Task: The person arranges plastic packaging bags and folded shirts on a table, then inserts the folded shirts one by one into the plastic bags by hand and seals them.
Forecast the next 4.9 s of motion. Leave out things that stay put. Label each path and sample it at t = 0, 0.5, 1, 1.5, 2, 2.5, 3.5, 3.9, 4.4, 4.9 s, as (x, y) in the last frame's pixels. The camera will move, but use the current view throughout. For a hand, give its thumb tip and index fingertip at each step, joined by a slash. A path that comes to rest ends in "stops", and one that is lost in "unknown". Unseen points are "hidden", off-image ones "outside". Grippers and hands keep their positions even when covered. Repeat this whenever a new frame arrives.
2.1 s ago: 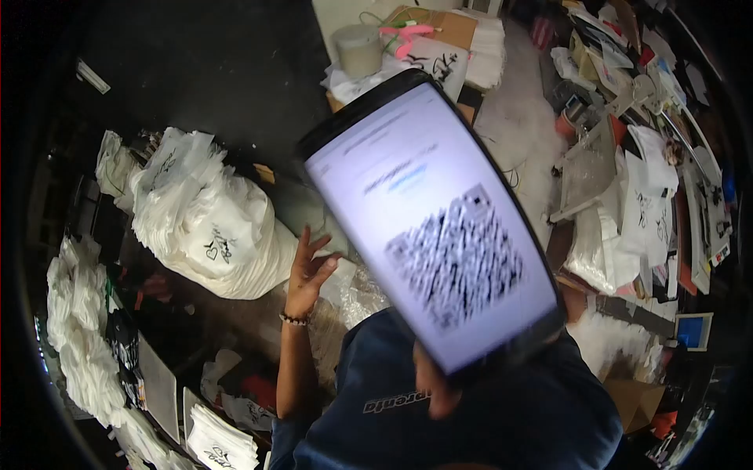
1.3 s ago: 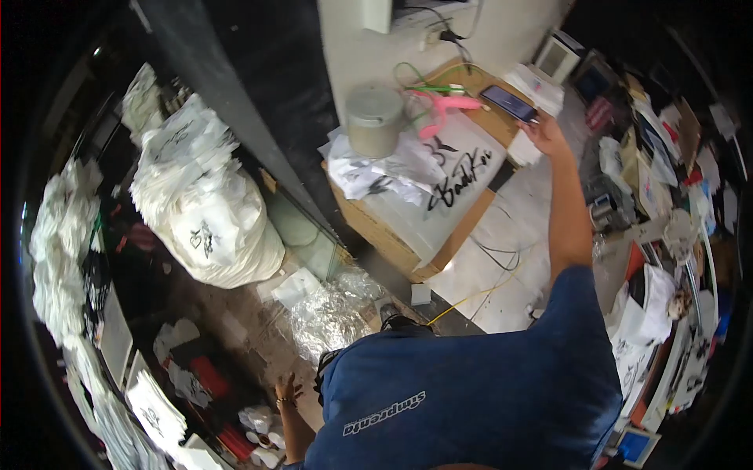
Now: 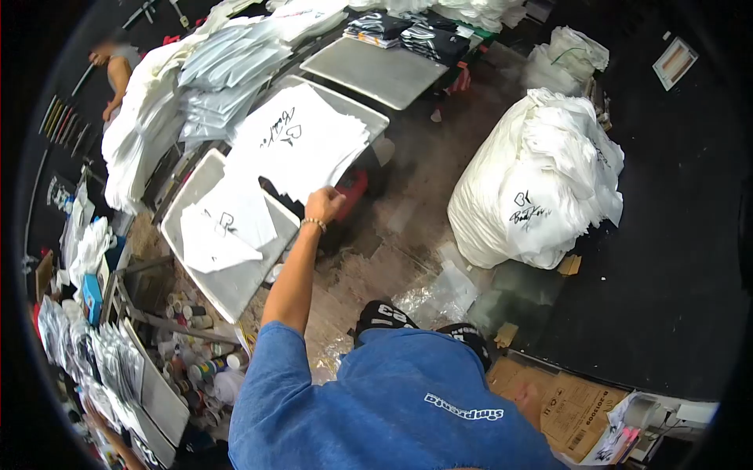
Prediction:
stack of printed frosted plastic bags: (300, 139) (302, 138) (299, 137) (293, 135) (289, 142) (225, 141) (222, 225) stops
left hand: (342, 195)/(336, 195) (293, 175)/(271, 186) (293, 171)/(277, 191) (292, 165)/(277, 178) (290, 178)/(271, 191) (221, 177)/(225, 183) (362, 81)/(356, 83) (420, 41)/(417, 48) (429, 42)/(424, 53) (437, 29)/(425, 22)
right hand: (532, 374)/(519, 379) (483, 216)/(484, 222) (338, 129)/(349, 117) (327, 115)/(338, 123) (315, 122)/(315, 122) (216, 94)/(217, 100) (434, 47)/(438, 48) (458, 41)/(455, 53) (457, 40)/(452, 49) (457, 37)/(449, 49)

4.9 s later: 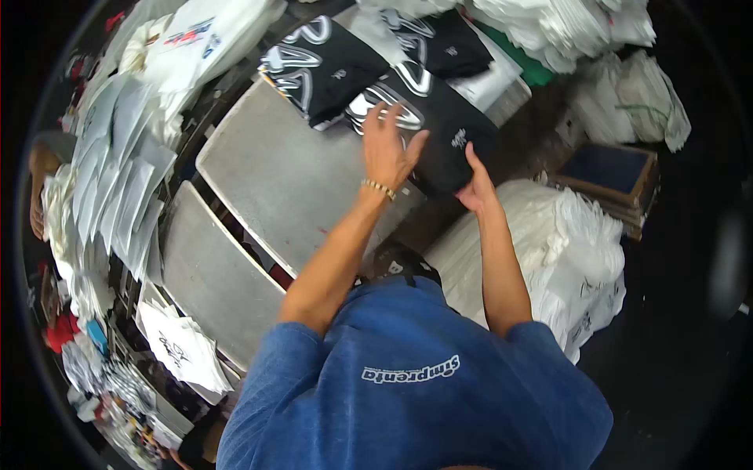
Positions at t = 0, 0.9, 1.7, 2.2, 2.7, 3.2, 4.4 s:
stack of folded black shirts: (426, 127) (422, 168) (215, 305) (231, 284) (220, 304) stops
left hand: (423, 131)/(400, 103) (426, 166)/(396, 147) (217, 315)/(199, 303) (182, 331)/(171, 328) (188, 367)/(187, 366) (194, 382)/(192, 381) (174, 366)/(174, 368)
right hand: (469, 142)/(448, 144) (435, 158)/(421, 152) (242, 274)/(247, 271) (198, 260)/(198, 243) (191, 354)/(190, 342) (173, 338)/(166, 315) (169, 365)/(160, 346)

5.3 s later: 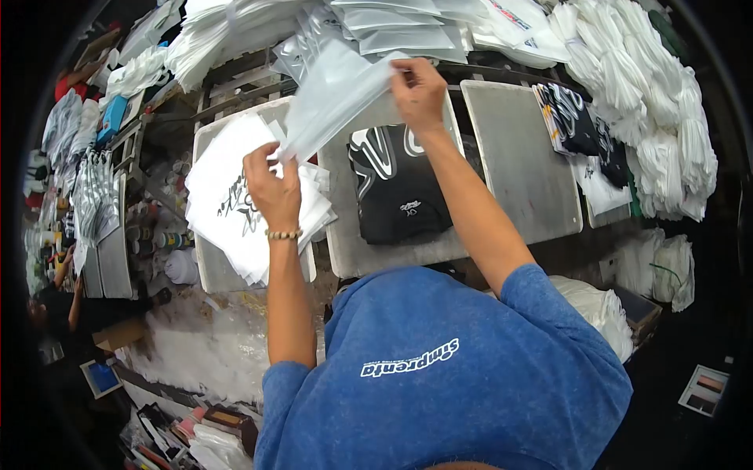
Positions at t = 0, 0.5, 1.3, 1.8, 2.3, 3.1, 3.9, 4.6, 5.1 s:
printed frosted plastic bag: (335, 100) (386, 123) (385, 105) (391, 100) (427, 120) (417, 122) (429, 133) stops
folded black shirt with white lettering: (400, 182) (400, 182) (399, 182) (399, 184) (384, 178) hidden hidden hidden hidden
left hand: (289, 152)/(277, 145) (360, 168)/(350, 180) (372, 156)/(363, 151) (367, 193)/(377, 191) (375, 168)/(387, 158) unknown
right hand: (397, 73)/(394, 66) (434, 147)/(445, 146) (429, 119)/(433, 120) (443, 134)/(440, 135) (435, 172)/(434, 169) (452, 161)/(451, 157) (452, 183)/(442, 165) (449, 193)/(439, 174) (406, 162)/(408, 150)

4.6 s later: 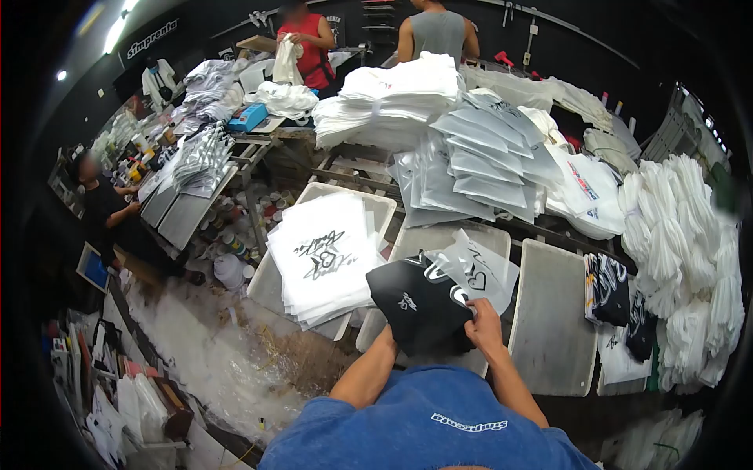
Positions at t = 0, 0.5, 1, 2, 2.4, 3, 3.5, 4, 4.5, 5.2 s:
printed frosted plastic bag: (476, 270) (477, 273) (436, 257) (431, 258) (437, 261) (438, 261) (434, 268) (433, 269) (440, 271) (441, 290)
folded black shirt with white lettering: hidden hidden hidden (421, 278) (434, 273) (437, 265) (435, 270) (434, 272) (440, 274) (440, 292)
right hand: (473, 319)/(472, 302) (452, 285)/(457, 277) (445, 292)/(444, 280) (443, 311)/(440, 304) (468, 309)/(469, 305) (465, 314)/(469, 313) (468, 317)/(476, 310) (470, 316)/(475, 310) (484, 317)/(490, 311) (484, 313)/(490, 307)

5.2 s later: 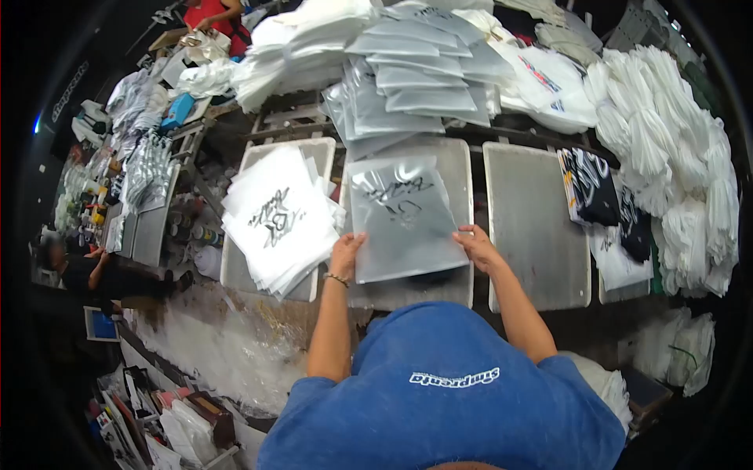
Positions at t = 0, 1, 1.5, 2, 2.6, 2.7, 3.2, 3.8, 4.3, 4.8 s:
printed frosted plastic bag: (402, 219) (407, 225) (406, 223) (409, 228) (423, 186) (424, 108) (414, 68) (414, 68) (444, 124) (448, 122)
folded black shirt with white lettering: (402, 221) (407, 225) (406, 223) (409, 228) (422, 190) (425, 115) (414, 68) (414, 68) (444, 124) (448, 122)
left hand: (365, 232)/(363, 234) (382, 228)/(362, 223) (380, 227)/(362, 226) (382, 226)/(376, 218) (402, 173)/(391, 146) (403, 103)/(390, 79) (321, 165)/(317, 165) (305, 245)/(297, 238) (309, 253)/(303, 245) (313, 253)/(304, 244)
right hand: (452, 236)/(459, 226) outside outside (466, 218)/(447, 198) (468, 191)/(470, 180) (483, 128)/(486, 122) (446, 209)/(457, 199) (439, 237)/(448, 223) (462, 166)/(480, 174) (464, 146)/(486, 145)

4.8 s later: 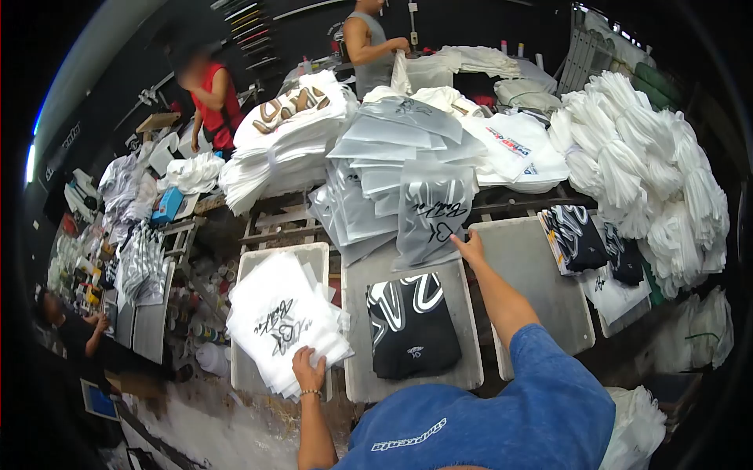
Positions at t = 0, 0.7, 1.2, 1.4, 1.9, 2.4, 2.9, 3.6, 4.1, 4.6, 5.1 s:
printed frosted plastic bag: (433, 214) (435, 218) (439, 191) (402, 132) (385, 131) stops
folded black shirt with white lettering: (433, 214) (435, 220) (437, 201) (401, 138) (385, 131) stops
printed frosted plastic bag: (285, 322) (285, 322) (285, 322) (285, 322) (285, 322) (284, 321) (290, 319) (306, 326) (307, 326) (315, 320) (332, 326)
left hand: (323, 357)/(313, 349) (326, 352)/(313, 347) (326, 352)/(312, 347) (325, 352)/(312, 347) (318, 354)/(309, 347) (313, 355)/(306, 343) (308, 345)/(307, 335) (346, 347)/(343, 347) (322, 342)/(319, 344) (349, 333)/(346, 335) (373, 338)/(368, 336)
right hand: (451, 233)/(471, 227) (454, 222)/(456, 221) (462, 186)/(462, 177) (441, 111)/(442, 107) (387, 170)/(399, 146) (369, 292)/(369, 283) (338, 334)/(339, 315) (358, 331)/(356, 323) (369, 315)/(365, 313) (362, 322)/(366, 318) (374, 329)/(374, 330)

